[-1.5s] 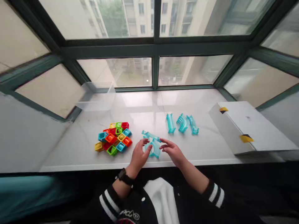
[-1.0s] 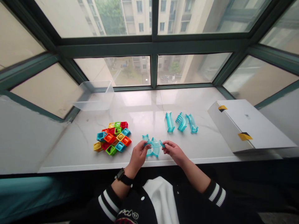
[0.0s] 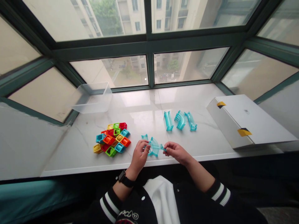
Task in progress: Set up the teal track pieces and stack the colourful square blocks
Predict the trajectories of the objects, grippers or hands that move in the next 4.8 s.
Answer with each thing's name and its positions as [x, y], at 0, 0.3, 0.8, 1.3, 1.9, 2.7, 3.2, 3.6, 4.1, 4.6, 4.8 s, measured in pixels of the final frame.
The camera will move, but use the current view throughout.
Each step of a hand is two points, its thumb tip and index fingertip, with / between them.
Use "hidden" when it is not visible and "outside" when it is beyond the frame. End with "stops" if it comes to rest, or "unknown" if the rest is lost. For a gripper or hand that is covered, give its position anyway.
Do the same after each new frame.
curved teal track piece: [156, 146] [159, 144] [168, 136] [185, 116] [183, 115] stops
left hand: [148, 145]/[150, 148] [151, 145]/[153, 144] [159, 136]/[159, 131] [182, 129]/[184, 123] [183, 127]/[180, 119] [183, 128]/[179, 120] [183, 129]/[179, 120] [183, 129]/[179, 120] [156, 129]/[156, 124] [148, 152]/[148, 146] [148, 153]/[148, 146]
right hand: [166, 149]/[165, 149] [168, 150]/[166, 146] [174, 149]/[172, 147] [188, 126]/[187, 124] [187, 123]/[184, 121] [186, 124]/[183, 121] [186, 124]/[183, 121] [186, 124]/[183, 121] [189, 132]/[186, 129] [159, 156]/[156, 150] [159, 158]/[157, 152]

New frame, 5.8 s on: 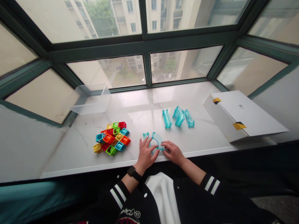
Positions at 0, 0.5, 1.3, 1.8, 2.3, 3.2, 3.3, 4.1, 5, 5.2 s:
curved teal track piece: [158, 139] [160, 139] [166, 131] [179, 117] [182, 110] stops
left hand: [158, 150]/[158, 147] [158, 149]/[160, 147] [165, 140]/[166, 139] [176, 129]/[178, 124] [181, 125]/[179, 115] [182, 124]/[179, 115] [182, 123]/[179, 115] [181, 124]/[178, 116] [145, 140]/[143, 140] [145, 144]/[143, 149]
right hand: [164, 150]/[161, 146] [165, 150]/[162, 147] [172, 144]/[169, 140] [184, 129]/[181, 127] [186, 118]/[184, 117] [185, 118]/[183, 117] [185, 118]/[183, 117] [185, 118]/[182, 117] [179, 137]/[177, 135] [166, 146]/[164, 147]

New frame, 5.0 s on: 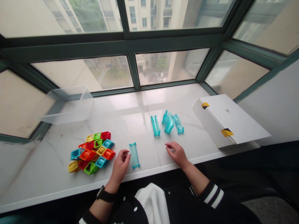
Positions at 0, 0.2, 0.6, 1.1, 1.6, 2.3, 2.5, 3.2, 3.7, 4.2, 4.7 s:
straight teal track piece: [135, 156] [135, 156] [138, 154] [142, 148] [139, 157] [144, 147] [150, 142] [154, 125] stops
left hand: [130, 154]/[129, 153] [132, 157]/[130, 163] [137, 158]/[136, 163] [145, 159]/[143, 158] [135, 151]/[142, 154] [148, 160]/[148, 157] [149, 155]/[150, 152] [154, 135]/[153, 136] [154, 133]/[154, 133] stops
right hand: [168, 147]/[166, 145] [155, 158]/[153, 158] [145, 163]/[147, 162] [148, 159]/[148, 160] [149, 161]/[149, 163] [151, 157]/[149, 155] [153, 156]/[150, 152] [158, 136]/[158, 136] [159, 132]/[158, 132] [159, 133]/[159, 129] [160, 134]/[160, 129]

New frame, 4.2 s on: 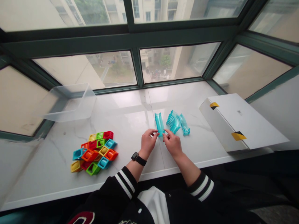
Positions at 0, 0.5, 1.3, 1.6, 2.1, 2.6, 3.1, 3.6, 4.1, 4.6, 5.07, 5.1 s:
cluster of colourful square blocks: [95, 152] [95, 152] [95, 152] [95, 152] [95, 152] [95, 152] [95, 152] [95, 152] [95, 152] [96, 153] [101, 150] [101, 151]
orange square block: [90, 156] [90, 156] [90, 156] [90, 156] [90, 156] [90, 156] [90, 156] [90, 156] [90, 156] [91, 156] [96, 153] [96, 152]
left hand: [158, 133]/[158, 132] [159, 134]/[159, 132] [159, 134]/[158, 133] [159, 134]/[159, 133] [158, 138]/[159, 136] [157, 137]/[159, 137] [157, 137]/[159, 136] [157, 137]/[159, 137] [146, 153]/[149, 149] [83, 165]/[72, 160] [87, 150]/[83, 145] [87, 150]/[83, 144]
right hand: [164, 134]/[164, 130] [164, 136]/[165, 130] [164, 137]/[164, 130] [164, 138]/[165, 130] [163, 140]/[163, 134] [163, 141]/[163, 134] [163, 141]/[163, 134] [163, 141]/[163, 134] [164, 153]/[161, 149] [163, 158]/[159, 156] stops

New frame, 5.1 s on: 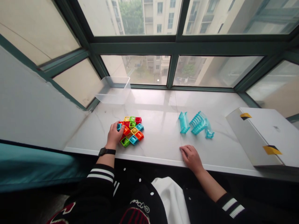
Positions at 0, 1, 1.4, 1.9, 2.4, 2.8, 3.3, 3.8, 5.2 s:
cluster of colourful square blocks: [129, 131] [156, 138] [160, 141] [162, 144] stops
orange square block: [126, 131] [154, 137] [158, 142] [161, 144] stops
left hand: [123, 126]/[120, 121] [151, 132]/[148, 128] [155, 138]/[152, 132] [156, 145]/[156, 134] [161, 150]/[162, 140] stops

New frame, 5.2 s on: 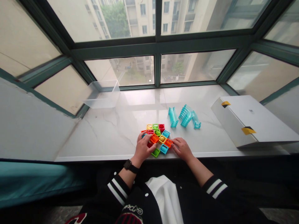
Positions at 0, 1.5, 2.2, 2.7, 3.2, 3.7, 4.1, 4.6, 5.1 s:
orange square block: [154, 139] [156, 141] [154, 140] [155, 140] [156, 140] [183, 131] [189, 133] stops
left hand: [154, 143]/[153, 135] [153, 141]/[153, 138] [152, 141]/[152, 134] [154, 143]/[153, 135] [155, 145]/[154, 137] [154, 145]/[154, 142] stops
right hand: [172, 144]/[169, 141] [158, 146]/[159, 142] [156, 146]/[158, 139] [156, 146]/[158, 138] [157, 145]/[159, 138] [183, 134]/[185, 128] [187, 134]/[192, 133] [185, 134]/[190, 134] [185, 135]/[191, 132]

